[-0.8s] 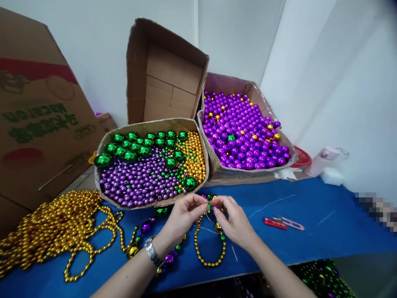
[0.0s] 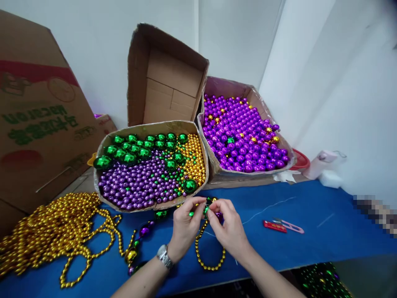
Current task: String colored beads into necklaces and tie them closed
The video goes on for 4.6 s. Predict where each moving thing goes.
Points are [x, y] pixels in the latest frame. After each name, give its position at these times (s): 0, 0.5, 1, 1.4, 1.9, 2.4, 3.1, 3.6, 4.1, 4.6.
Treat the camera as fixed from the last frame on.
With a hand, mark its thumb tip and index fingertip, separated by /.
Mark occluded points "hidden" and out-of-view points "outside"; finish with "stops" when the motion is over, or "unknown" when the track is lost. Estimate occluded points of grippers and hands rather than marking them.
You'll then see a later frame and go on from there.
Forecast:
purple, green and gold bead necklace: [203, 225] [205, 225] [205, 225] [203, 219] [211, 222] [209, 222] [197, 216] [216, 220] [206, 210] [214, 220]
left hand: [205, 205]/[206, 201] [204, 207]/[210, 205] [207, 203]/[208, 204] [199, 200]/[197, 208] [207, 201]/[206, 210] [202, 206]/[203, 214] [228, 222]/[227, 205] [219, 216]/[218, 208] [206, 199]/[204, 189] [218, 215]/[216, 204]
right hand: [212, 212]/[210, 213] [208, 209]/[204, 217] [209, 207]/[208, 212] [232, 202]/[227, 205] [234, 205]/[235, 211] [225, 211]/[224, 214] [212, 194]/[212, 202] [223, 180]/[220, 187] [271, 216]/[272, 215] [278, 224]/[274, 220]

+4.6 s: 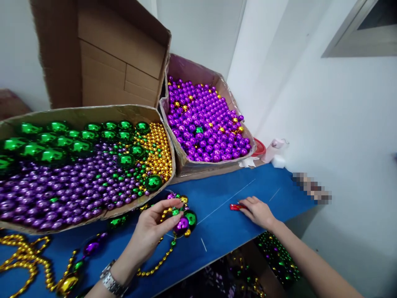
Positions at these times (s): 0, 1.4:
purple, green and gold bead necklace: [179, 222] [172, 236]
left hand: [183, 216]/[181, 203] [178, 231]/[180, 206]
right hand: [241, 209]/[239, 205] [197, 224]/[190, 222]

